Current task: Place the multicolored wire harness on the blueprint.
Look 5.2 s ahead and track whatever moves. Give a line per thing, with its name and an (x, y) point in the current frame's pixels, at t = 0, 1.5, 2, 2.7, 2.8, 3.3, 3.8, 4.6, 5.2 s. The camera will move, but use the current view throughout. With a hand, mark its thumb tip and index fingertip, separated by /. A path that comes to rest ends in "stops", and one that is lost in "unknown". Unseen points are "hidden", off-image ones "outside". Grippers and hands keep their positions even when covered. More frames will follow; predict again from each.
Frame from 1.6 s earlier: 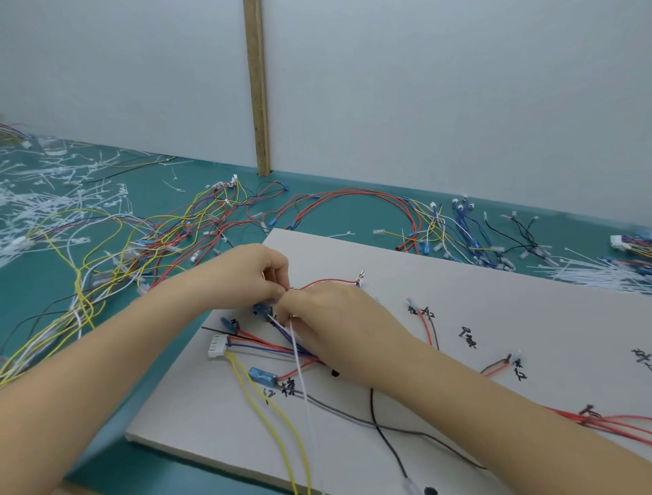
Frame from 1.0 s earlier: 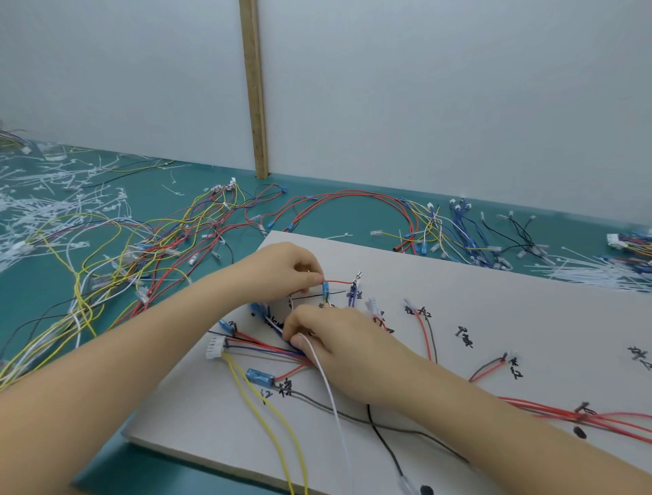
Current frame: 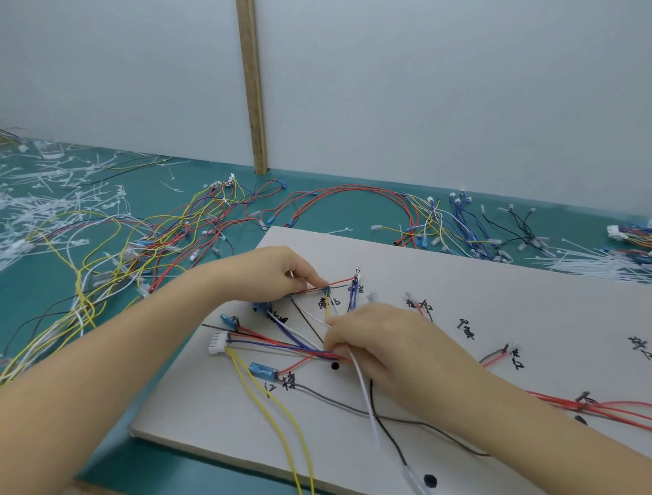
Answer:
multicolored wire harness: (334, 354) (378, 366) (383, 368) (441, 379) (455, 383) (453, 383) (454, 383) (382, 367) (395, 371)
left hand: (307, 283)/(330, 286) (343, 346)/(349, 350) (371, 355)/(376, 351) (437, 368)/(444, 370) (447, 378)/(453, 383) (448, 378)/(451, 383) (450, 384)/(447, 384) (556, 397)/(557, 398) (577, 402)/(574, 398)
right hand: (334, 335)/(314, 338) (505, 427)/(478, 430) (523, 404)/(499, 382) (571, 393)/(564, 389) (588, 389)/(581, 389) (588, 397)/(594, 399) (612, 396)/(610, 407) (588, 381)/(599, 378) (573, 385)/(563, 383)

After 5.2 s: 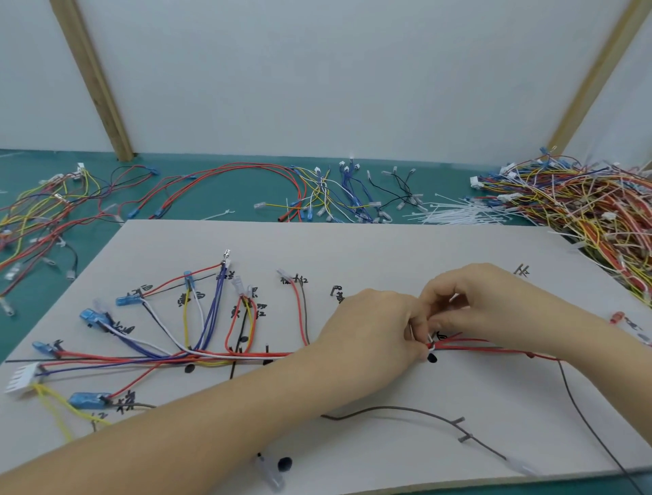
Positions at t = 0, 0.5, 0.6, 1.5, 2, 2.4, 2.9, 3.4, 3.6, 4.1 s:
multicolored wire harness: (267, 355) (268, 356) (267, 357) (214, 366) (221, 345) (207, 368) (221, 369) (229, 362) (231, 361) (218, 366)
left hand: (429, 342)/(427, 339) (435, 333)/(429, 335) (437, 333)/(431, 333) (159, 246)/(176, 259) (105, 284)/(127, 291) (112, 301)/(137, 302) (196, 374)/(203, 375) (211, 364)/(224, 362) (211, 365)/(225, 363) (202, 323)/(211, 324)
right hand: (428, 327)/(416, 328) (432, 344)/(430, 348) (435, 347)/(432, 352) (299, 344)/(272, 347) (105, 431)/(137, 425) (192, 360)/(196, 381) (361, 340)/(373, 345) (410, 315)/(410, 315) (408, 318)/(408, 320) (362, 312)/(349, 293)

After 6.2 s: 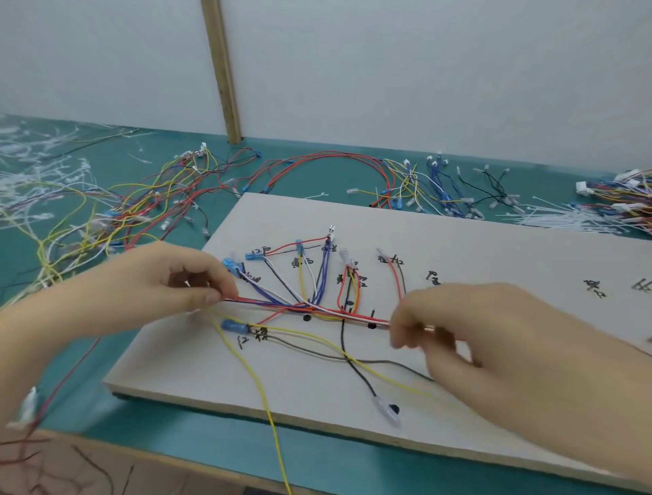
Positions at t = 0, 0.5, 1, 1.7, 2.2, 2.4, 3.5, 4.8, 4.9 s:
multicolored wire harness: (344, 315) (348, 315) (347, 314) (351, 315) (425, 330) (423, 328) (394, 327) (356, 320) (356, 320)
left hand: (213, 302)/(238, 292) (228, 316)/(251, 310) (241, 315)/(261, 309) (254, 309)/(265, 303) (416, 325)/(417, 328) (419, 324)/(415, 320) (384, 310)/(382, 323) (466, 385)/(452, 387) (471, 387)/(455, 389)

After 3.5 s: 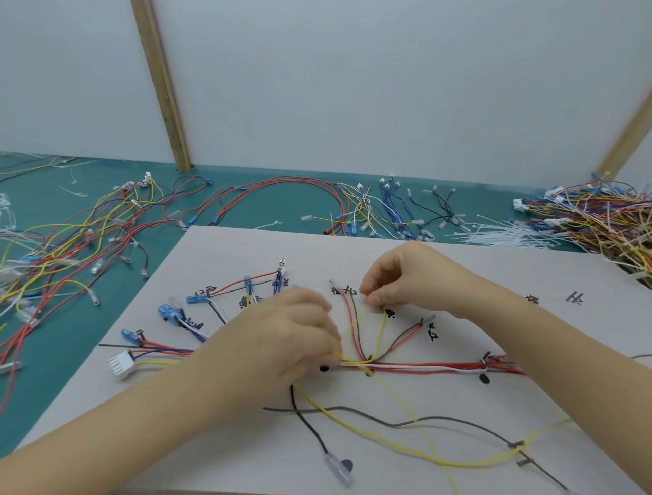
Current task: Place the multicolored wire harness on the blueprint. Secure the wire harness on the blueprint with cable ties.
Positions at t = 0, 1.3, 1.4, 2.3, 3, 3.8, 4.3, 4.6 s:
multicolored wire harness: (346, 364) (308, 360) (308, 360) (308, 362) (310, 367) (290, 356) (292, 360) (294, 360)
white cable tie: hidden hidden hidden hidden (488, 227) (306, 240) (268, 311) (260, 335)
left hand: (332, 352)/(332, 364) (418, 426)/(407, 426) (422, 428)/(411, 428) (520, 421)/(480, 352) (501, 346)/(478, 377) (263, 319)/(269, 317) (259, 366)/(253, 368) (244, 368)/(246, 370)
right hand: (367, 299)/(362, 295) (503, 343)/(539, 351) (515, 330)/(546, 349) (573, 340)/(564, 330) (508, 232)/(493, 232) (304, 228)/(293, 243) (275, 281)/(262, 295) (262, 310)/(250, 325)

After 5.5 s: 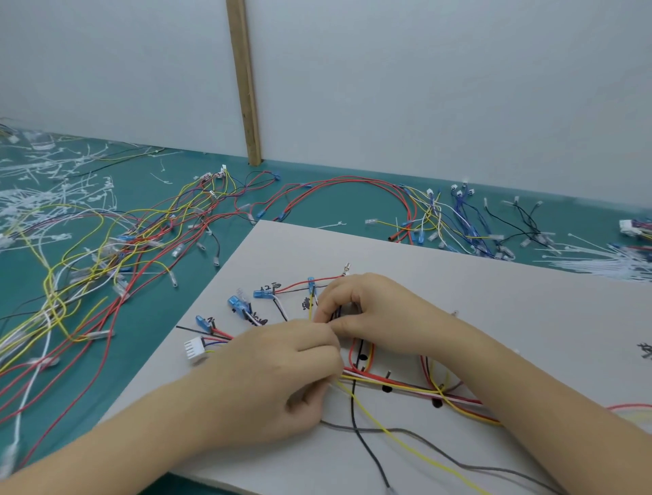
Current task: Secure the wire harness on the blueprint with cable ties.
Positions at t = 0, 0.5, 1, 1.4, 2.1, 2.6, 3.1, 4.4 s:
white cable tie: (327, 382) (331, 408) (316, 347) (311, 330) (319, 331) (320, 332) (319, 331) (314, 336)
right hand: (320, 331)/(309, 331) (316, 333)/(318, 340) (311, 334)/(312, 339) (314, 327)/(308, 331) (314, 322)/(309, 325) (313, 322)/(309, 324) (312, 322)/(308, 324) (313, 312)/(315, 314)

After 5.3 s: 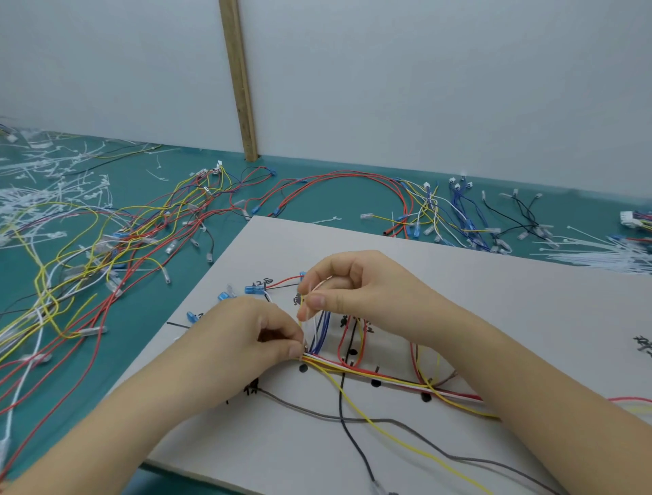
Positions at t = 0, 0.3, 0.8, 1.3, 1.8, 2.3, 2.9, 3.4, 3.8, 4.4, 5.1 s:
white cable tie: (305, 327) (304, 329) (300, 331) (301, 351) stops
white cable tie: hidden hidden hidden hidden (537, 244) (430, 210) (382, 320) (365, 333) (368, 333) (335, 297) (343, 300)
left hand: (306, 340)/(304, 356) (305, 341)/(302, 354) (308, 342)/(306, 350) (376, 217)/(397, 206) (351, 244)/(376, 246) (353, 280)/(357, 293) (359, 320)/(344, 324) (345, 330)/(341, 331) (336, 312)/(336, 320) (345, 303)/(344, 310) (363, 306)/(373, 313)
right hand: (302, 301)/(300, 297) (305, 302)/(307, 307) (296, 308)/(302, 314) (538, 223)/(522, 225) (542, 246)/(536, 243) (456, 213)/(433, 202) (401, 321)/(408, 325) (375, 326)/(352, 325) (369, 333)/(361, 321) (385, 328)/(376, 312) (376, 319)/(378, 296)

